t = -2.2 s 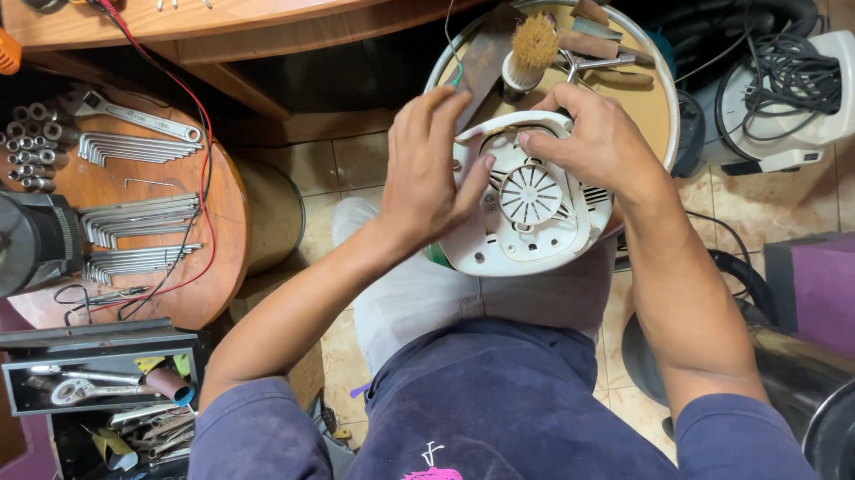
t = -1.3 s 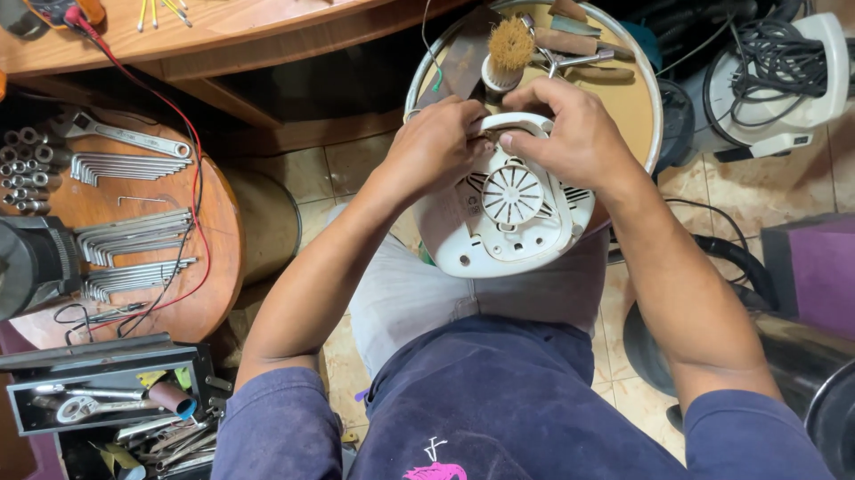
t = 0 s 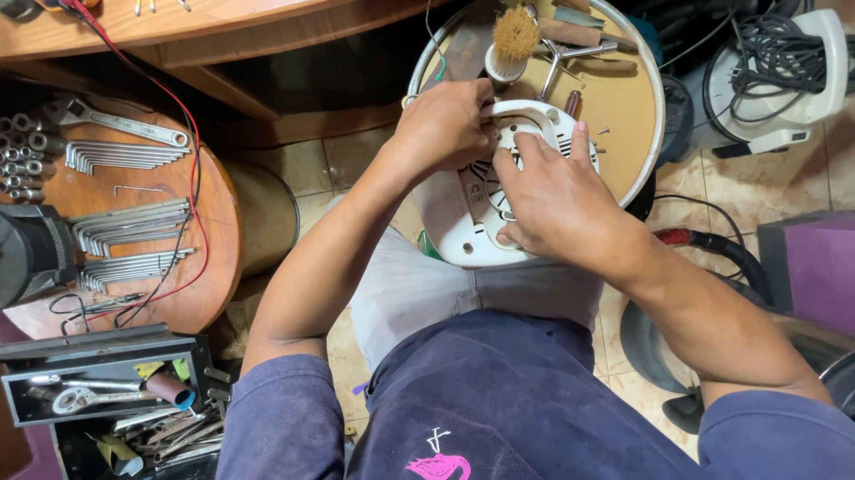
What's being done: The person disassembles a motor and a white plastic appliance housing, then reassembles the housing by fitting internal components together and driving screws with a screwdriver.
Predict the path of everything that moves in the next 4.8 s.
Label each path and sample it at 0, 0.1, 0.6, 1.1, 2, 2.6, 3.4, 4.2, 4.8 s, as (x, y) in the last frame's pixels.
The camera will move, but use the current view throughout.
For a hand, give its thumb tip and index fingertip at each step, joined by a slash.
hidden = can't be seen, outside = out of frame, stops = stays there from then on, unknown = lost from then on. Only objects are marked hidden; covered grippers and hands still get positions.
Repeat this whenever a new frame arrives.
white plastic appliance housing: (500, 187) (498, 186) (509, 178) (480, 175) (520, 176) (501, 171) (489, 180) (496, 201) (501, 195)
brown-handled screwdriver: (572, 108) (572, 108) (572, 108) (572, 108) (572, 108) (592, 110) (720, 100) (593, 121) (537, 136)
left hand: (491, 129)/(483, 110) (492, 122)/(483, 105) (505, 185)/(507, 137) (487, 220)/(492, 152) (514, 217)/(520, 162) (541, 184)/(498, 91) (527, 198)/(489, 106) (529, 142)/(540, 100) (515, 144)/(523, 122)
right hand: (506, 235)/(507, 157) (506, 232)/(507, 155) (561, 178)/(556, 117) (534, 213)/(509, 130) (617, 118)/(611, 105) (548, 146)/(564, 126) (683, 102)/(687, 95) (565, 103)/(617, 54) (526, 116)/(567, 52)

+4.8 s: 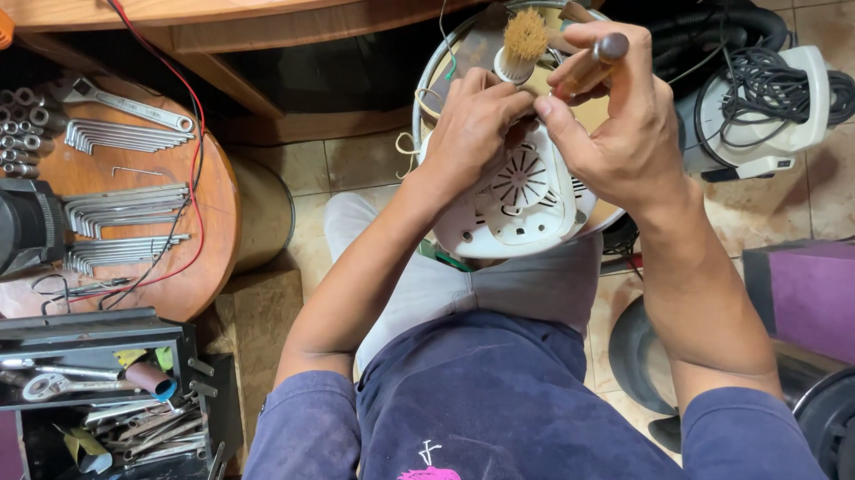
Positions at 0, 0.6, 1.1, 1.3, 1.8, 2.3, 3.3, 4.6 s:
brown-handled screwdriver: (572, 83) (554, 78) (533, 86) (538, 88) (538, 87) (530, 88) (514, 89) hidden
right hand: (542, 96)/(586, 31) (521, 96)/(540, 60) (529, 101)/(538, 65) (529, 100)/(532, 52) (528, 97)/(544, 63) (534, 98)/(537, 72) (526, 92)/(550, 79) (535, 109)/(550, 74)

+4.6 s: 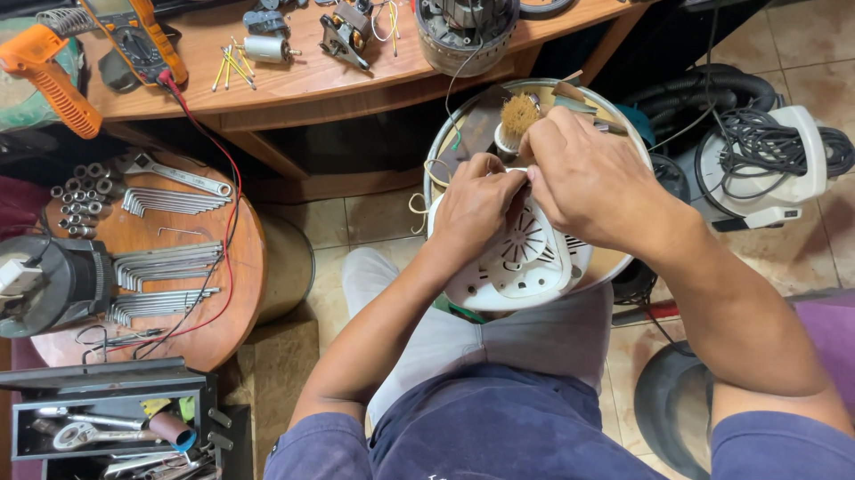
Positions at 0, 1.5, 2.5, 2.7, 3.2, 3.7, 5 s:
left hand: (519, 194)/(522, 182) (518, 201)/(517, 199) (519, 199)/(523, 181) (517, 196)/(520, 186) (517, 196)/(523, 179) (516, 195)/(519, 184) (518, 197)/(520, 188)

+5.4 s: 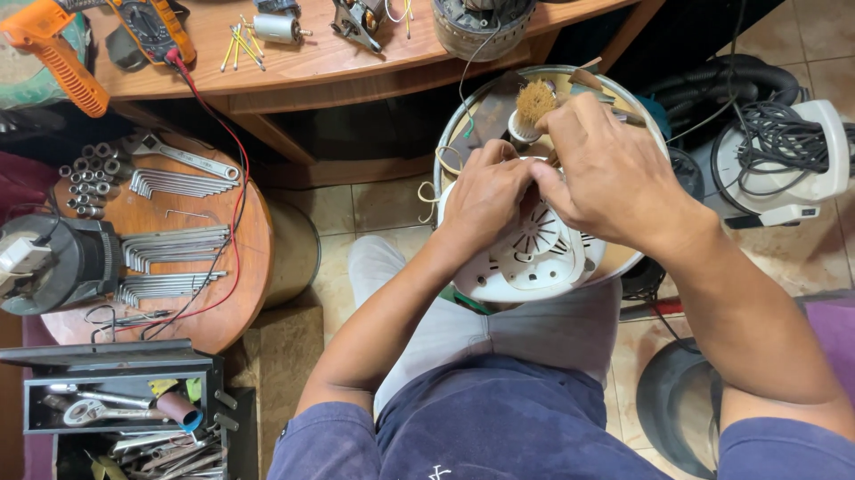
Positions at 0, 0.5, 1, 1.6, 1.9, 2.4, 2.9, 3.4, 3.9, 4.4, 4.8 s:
white plastic appliance housing: (524, 231) (520, 227) (525, 222) (521, 223) (521, 223) (521, 227) (521, 226) (519, 222) (522, 220) (528, 210) (523, 211)
brown-handled screwdriver: hidden (535, 148) (545, 146) (555, 145) (549, 145) (540, 152) (552, 148) (558, 141) (568, 134) (655, 227) (646, 255)
left hand: (529, 182)/(539, 167) (552, 159)/(536, 136) (548, 161)/(546, 133) (552, 167)/(549, 140) (544, 168)/(540, 141) (546, 176)/(544, 153) (548, 169)/(548, 145) (543, 171)/(552, 150) (554, 163)/(560, 145) (608, 248)/(625, 218) (598, 274)/(624, 240)
right hand: (530, 162)/(555, 128) (534, 151)/(561, 125) (537, 159)/(558, 122) (546, 156)/(569, 131) (536, 155)/(571, 128) (533, 162)/(564, 140) (533, 166)/(572, 135) (529, 156)/(578, 137) (539, 147)/(583, 129) (617, 235)/(659, 195) (612, 271)/(649, 227)

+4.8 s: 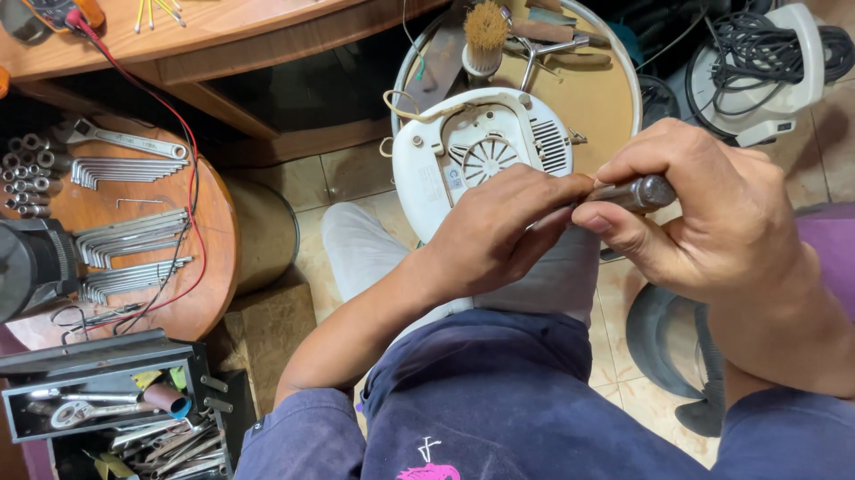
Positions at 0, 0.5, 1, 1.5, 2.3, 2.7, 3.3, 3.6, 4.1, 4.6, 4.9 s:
brown-handled screwdriver: (612, 197) (547, 214) (530, 219) (529, 224) (518, 223) hidden hidden hidden hidden hidden hidden
left hand: (567, 223)/(590, 184) (530, 232)/(541, 196) (534, 232)/(526, 215) (544, 244)/(543, 210) (544, 238)/(540, 211) (540, 239)/(539, 213) (537, 237)/(548, 222) (543, 243)/(544, 217) (542, 239)/(557, 217) (543, 237)/(545, 211) (540, 239)/(546, 202)
right hand: (576, 220)/(613, 166) (531, 232)/(543, 197) (551, 250)/(533, 219) (535, 242)/(540, 206) (537, 241)/(533, 212) (535, 239)/(534, 212) (534, 229)/(543, 211) (538, 241)/(545, 214) (532, 229)/(543, 203) (529, 242)/(540, 209) (525, 235)/(540, 208)

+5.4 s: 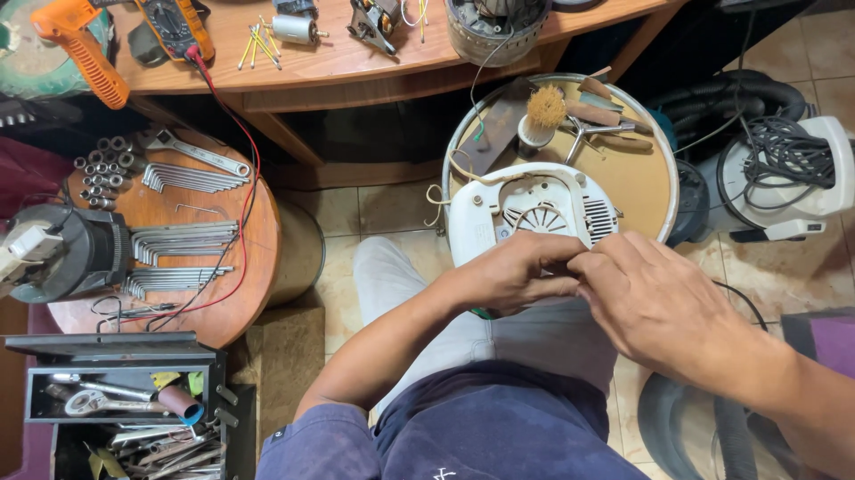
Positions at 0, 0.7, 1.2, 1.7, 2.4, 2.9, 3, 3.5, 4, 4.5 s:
right hand: (574, 291)/(584, 260) (567, 284)/(581, 259) (584, 301)/(597, 273) (581, 293)/(627, 274) (585, 295)/(618, 267) (582, 290)/(621, 272) (584, 293)/(606, 263) stops

